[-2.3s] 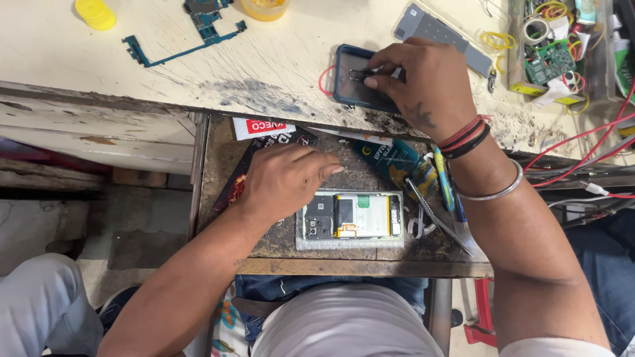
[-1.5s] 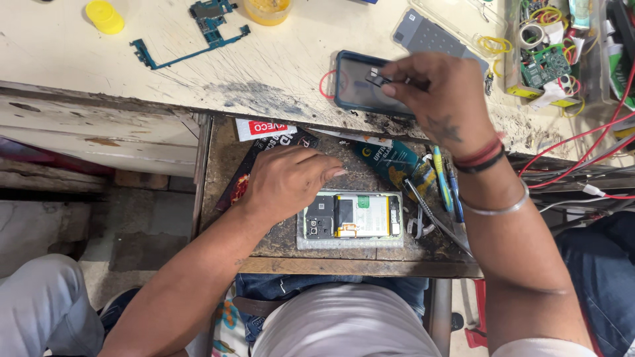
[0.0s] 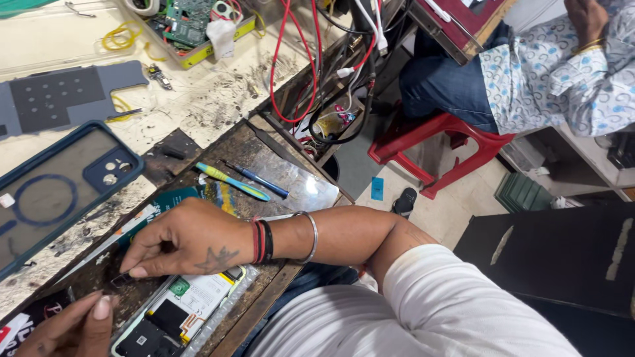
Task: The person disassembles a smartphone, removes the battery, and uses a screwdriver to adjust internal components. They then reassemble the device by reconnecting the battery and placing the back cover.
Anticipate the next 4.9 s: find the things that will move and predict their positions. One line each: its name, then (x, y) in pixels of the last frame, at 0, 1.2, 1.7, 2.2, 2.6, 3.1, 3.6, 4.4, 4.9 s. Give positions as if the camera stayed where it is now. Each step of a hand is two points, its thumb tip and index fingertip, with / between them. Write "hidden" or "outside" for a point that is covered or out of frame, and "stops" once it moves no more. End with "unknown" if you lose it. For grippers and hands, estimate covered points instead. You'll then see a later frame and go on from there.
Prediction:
black SIM tray: (121, 281) (119, 287) (122, 286) (142, 265) (147, 267) (142, 272) (142, 270) (139, 273) (135, 276)
small white and red SIM card: hidden hidden hidden (116, 290) (125, 285) (127, 283) (127, 278) (120, 274) (119, 276)
left hand: (103, 291)/(105, 274) (104, 291)/(98, 283) (112, 306)/(103, 296) (120, 298)/(114, 283) (126, 293)/(115, 276) (125, 292)/(118, 281) (123, 289)/(119, 280) (115, 286)/(117, 273) (115, 289)/(115, 274)
right hand: (138, 279)/(127, 269) (138, 285)/(129, 277) (142, 279)/(133, 270) (158, 260)/(149, 251) (161, 261)/(151, 256) (162, 262)/(152, 257) (159, 261)/(152, 254) (149, 275)/(143, 261) (145, 279)/(138, 266)

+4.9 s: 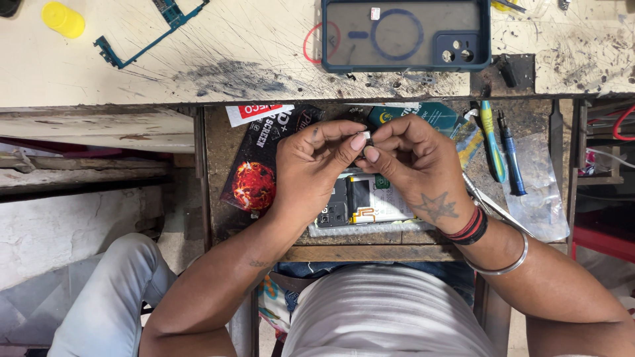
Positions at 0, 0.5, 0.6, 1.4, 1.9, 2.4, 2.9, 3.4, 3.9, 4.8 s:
black SIM tray: (368, 144) (369, 144) (369, 144) (371, 148) (371, 147) (369, 146) (362, 137) (358, 129) (356, 124) (358, 119)
small white and red SIM card: (366, 135) (367, 135) (367, 135) (361, 142) (361, 143) (360, 142) (349, 132) (346, 126) stops
left hand: (359, 142)/(362, 130) (360, 142)/(363, 132) (360, 141)/(363, 132) (359, 147)/(361, 136) (360, 146)/(361, 136) (360, 145)/(361, 136) (348, 137)/(349, 125) (344, 132)/(347, 120) (345, 130)/(344, 119) (346, 130)/(338, 127)
right hand: (373, 153)/(376, 139) (372, 154)/(376, 140) (372, 154)/(376, 140) (385, 153)/(378, 140) (385, 149)/(380, 138) (382, 149)/(380, 138) (420, 31)/(427, 18) (384, 18)/(387, 4) (400, 101)/(408, 93) (366, 134)/(381, 117)

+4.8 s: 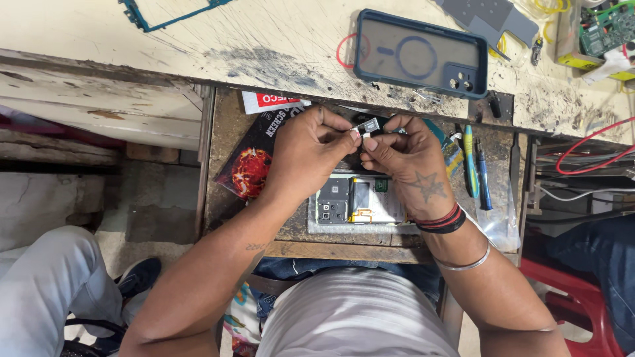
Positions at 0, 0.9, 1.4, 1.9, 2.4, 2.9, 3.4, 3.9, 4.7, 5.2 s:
smartphone with exposed battery: (365, 200) (365, 200) (365, 200) (365, 200) (370, 201) (367, 197) (349, 174) (332, 177) (334, 173) (329, 170)
black SIM tray: (367, 127) (369, 132) (370, 133) (372, 144) (433, 185) (462, 216) (429, 224) (402, 232) (406, 214) (398, 206)
small white and red SIM card: (356, 130) (359, 134) (359, 134) (395, 160) (429, 185) (459, 215) (425, 223) (392, 233) hidden hidden
left hand: (356, 135)/(347, 132) (358, 139)/(350, 135) (360, 141)/(349, 136) (364, 146)/(356, 140) (372, 230)/(379, 173) (353, 220)/(375, 185) (366, 204)/(368, 173) (345, 209)/(349, 177) (355, 206)/(352, 173) (353, 203)/(337, 165)
right hand: (372, 141)/(385, 128) (372, 139)/(375, 120) (373, 139)/(370, 126) (370, 145)/(368, 142) (442, 185)/(440, 182) (471, 218)/(467, 214) (436, 226)/(432, 220) (401, 237)/(397, 229) (399, 217)/(397, 206) (392, 211)/(388, 192)

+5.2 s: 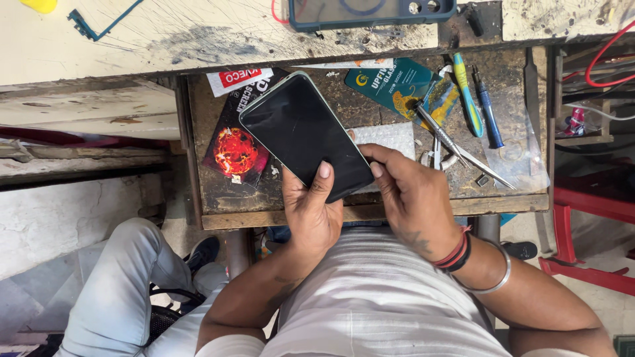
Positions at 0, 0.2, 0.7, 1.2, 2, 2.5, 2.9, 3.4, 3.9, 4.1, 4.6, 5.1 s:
smartphone with exposed battery: (308, 137) (305, 138) (308, 139) (310, 138) (310, 138) (303, 138) (298, 140) (330, 148) (386, 165) (396, 170) (404, 185) (344, 140)
left hand: (326, 166)/(307, 131) (323, 167)/(303, 128) (324, 167)/(306, 129) (329, 166)/(312, 130) (329, 165)/(314, 132) (323, 163)/(300, 128) (317, 165)/(294, 130) (348, 177)/(339, 144) (378, 187)/(379, 168) (385, 190)/(384, 172) (376, 198)/(399, 162) (256, 160)/(374, 80)
right hand: (372, 168)/(364, 148) (374, 164)/(374, 145) (381, 167)/(376, 156) (379, 164)/(376, 156) (375, 161)/(377, 155) (375, 167)/(378, 161) (362, 191)/(364, 168) (369, 181)/(380, 141) (402, 177)/(420, 132) (409, 175)/(416, 150) (445, 197)/(441, 180) (403, 166)/(405, 157)

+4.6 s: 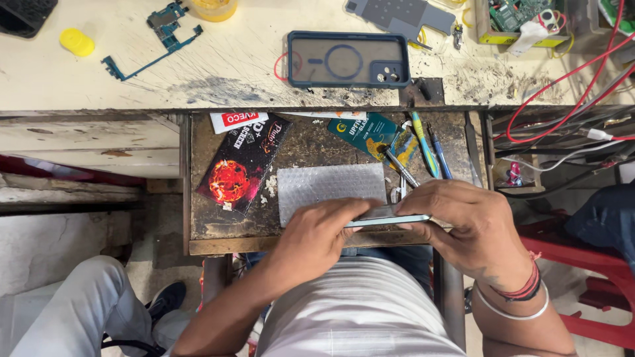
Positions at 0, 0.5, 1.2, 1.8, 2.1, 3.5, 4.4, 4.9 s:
smartphone with exposed battery: (377, 217) (327, 177) (308, 176) (309, 178) (311, 175) (328, 189) (332, 190) (338, 191)
phone back cover with grey lining: (399, 14) (399, 14) (399, 14) (399, 14) (399, 14) (399, 14) (399, 14) outside
left hand: (353, 229)/(372, 197) (258, 185)/(352, 130) (246, 163)/(341, 150) (248, 161)/(342, 151) (250, 161)/(343, 144) (309, 232)/(295, 163) (306, 230)/(299, 167) (305, 228)/(299, 165)
right hand: (411, 225)/(406, 210) (376, 202)/(377, 195) (369, 212)/(375, 191) (371, 210)/(375, 191) (370, 210)/(375, 191) (364, 221)/(360, 187) (445, 47)/(453, 47) (494, 4)/(496, 3)

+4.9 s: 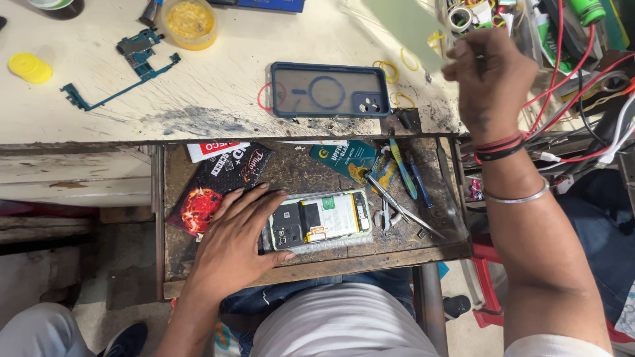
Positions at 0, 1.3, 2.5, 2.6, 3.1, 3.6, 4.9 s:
phone back cover with grey lining: (409, 28) (344, 52) stops
small black cylindrical piece: (404, 119) (343, 219) (333, 202) (333, 203) (371, 179) (420, 90) (413, 86)
left hand: (289, 258)/(281, 193) (313, 236)/(313, 217) (328, 204)/(327, 195) (326, 204)/(326, 197) (316, 186)/(314, 180) (319, 185)/(310, 184) (251, 213)/(243, 192)
right hand: (457, 45)/(459, 45) (350, 225)/(354, 214) (346, 212)/(347, 202) (345, 212)/(346, 201) (375, 182)/(378, 175) (420, 92)/(426, 77) outside

